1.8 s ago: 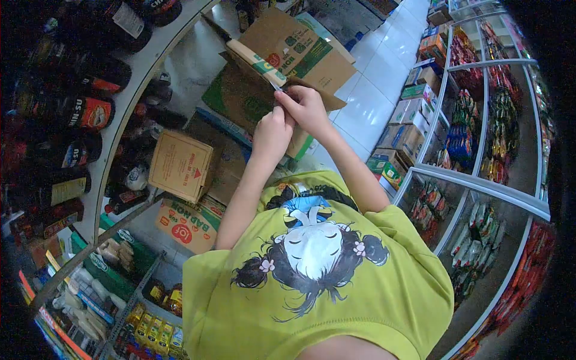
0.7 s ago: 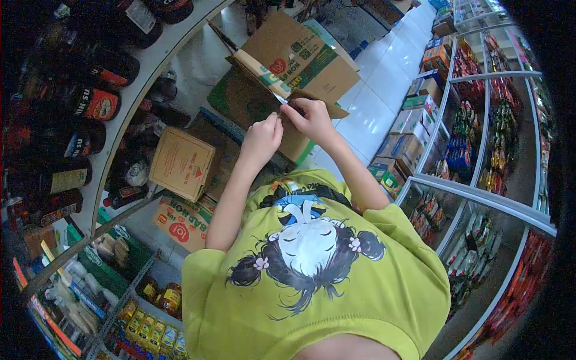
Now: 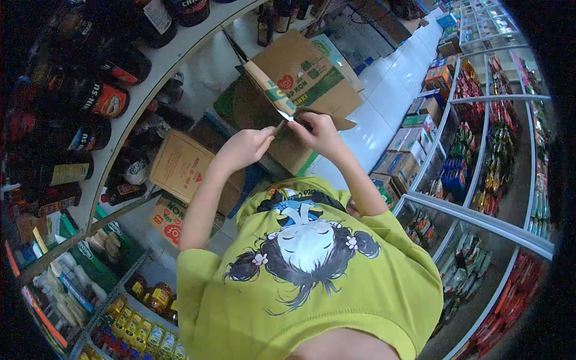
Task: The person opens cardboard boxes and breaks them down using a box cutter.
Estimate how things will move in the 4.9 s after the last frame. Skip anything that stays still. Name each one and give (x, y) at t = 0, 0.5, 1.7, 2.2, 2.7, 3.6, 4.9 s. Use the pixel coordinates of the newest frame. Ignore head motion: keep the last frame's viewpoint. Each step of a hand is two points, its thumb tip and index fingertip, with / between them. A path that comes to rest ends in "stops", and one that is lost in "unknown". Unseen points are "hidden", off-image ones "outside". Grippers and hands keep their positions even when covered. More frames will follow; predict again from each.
brown and green Bap Non cardboard box: (281, 93) (286, 80) (300, 80) (280, 85) (280, 83) (302, 87) (279, 87)
silver box cutter: (288, 117) (296, 117) (337, 58) (344, 71) stops
left hand: (270, 138)/(270, 131) (276, 134)/(277, 128) (281, 114)/(274, 115) (285, 121)/(268, 121) (290, 125)/(277, 131) (302, 133)/(289, 133) (250, 148)/(239, 153)
right hand: (290, 125)/(299, 124) (303, 117)/(309, 113) (332, 55)/(336, 57) (271, 103)/(287, 106) (291, 103)/(295, 107) (311, 122)/(320, 125) (333, 109)/(321, 86)

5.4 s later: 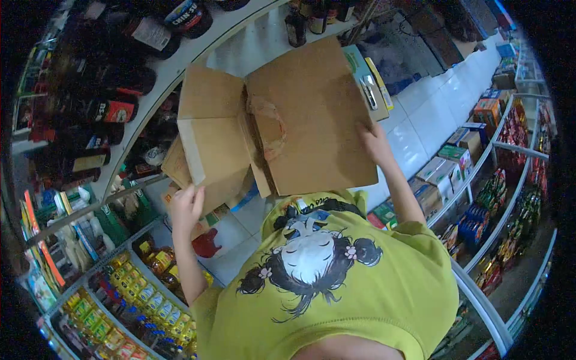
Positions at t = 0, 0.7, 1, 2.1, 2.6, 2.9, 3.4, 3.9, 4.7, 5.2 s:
brown and green Bap Non cardboard box: (275, 130) (258, 147) (252, 149) (282, 170) (264, 184) (237, 187) (219, 193) (207, 198) (209, 223) (190, 228)
left hand: (205, 189)/(196, 199) (187, 202)/(201, 193) (207, 196)/(207, 188) (222, 239)/(243, 231) (207, 240)/(211, 231) (203, 238)/(208, 232) (166, 247)/(165, 237) (146, 256)/(143, 249) (144, 199)/(143, 183) (167, 240)/(162, 223)
right hand: (357, 130)/(356, 124) (203, 208)/(209, 189) (269, 171)/(271, 161) (371, 210)/(361, 195) (358, 205)/(352, 192) (319, 233)/(306, 215) (390, 240)/(349, 199) (331, 222)/(316, 187) (279, 266)/(240, 244) (252, 246)/(220, 240)

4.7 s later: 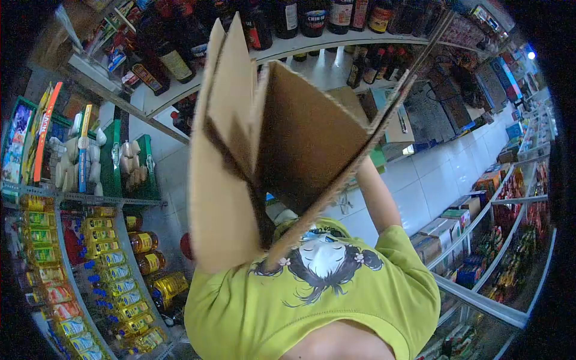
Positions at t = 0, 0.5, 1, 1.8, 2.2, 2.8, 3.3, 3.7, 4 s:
brown and green Bap Non cardboard box: (275, 153) (248, 156) (293, 128) (265, 129) (256, 138) (255, 138) (260, 134) (268, 138) (268, 138)
left hand: (222, 109)/(225, 101) (235, 139)/(235, 127) (199, 152)/(197, 146) (227, 165)/(223, 157) (201, 167)/(200, 170) (254, 129)/(242, 119) (262, 127)/(251, 115) (267, 127)/(257, 115) (286, 132)/(278, 119)
right hand: (355, 171)/(329, 140) (311, 181)/(283, 166) (380, 136)/(379, 129) (316, 112)/(316, 109) (308, 109)/(311, 109) (264, 126)/(271, 109) (312, 117)/(327, 114) (359, 128)/(367, 127) (393, 132)/(401, 130)

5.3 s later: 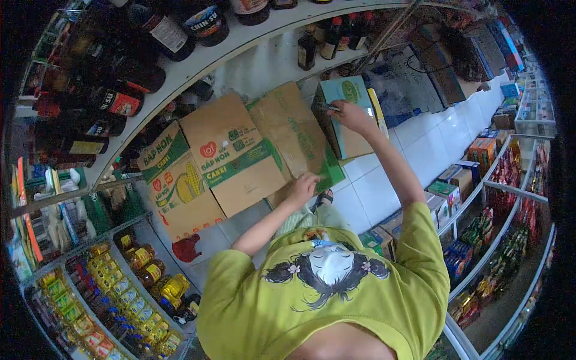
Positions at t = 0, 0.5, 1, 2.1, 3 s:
silver box cutter: (329, 108) (278, 90) (273, 89) (302, 82) (369, 113)
strip of brown packing tape: (292, 139) (264, 112) (253, 108) (234, 145) hidden
left hand: (313, 188)/(318, 184) (289, 169)/(285, 162) (279, 164)/(270, 156) (188, 136)/(183, 125) (256, 168)/(238, 155)
right hand: (329, 114)/(333, 105) (284, 95)/(284, 86) (283, 91)/(283, 86) (300, 85)/(303, 82) (335, 140)/(337, 138)

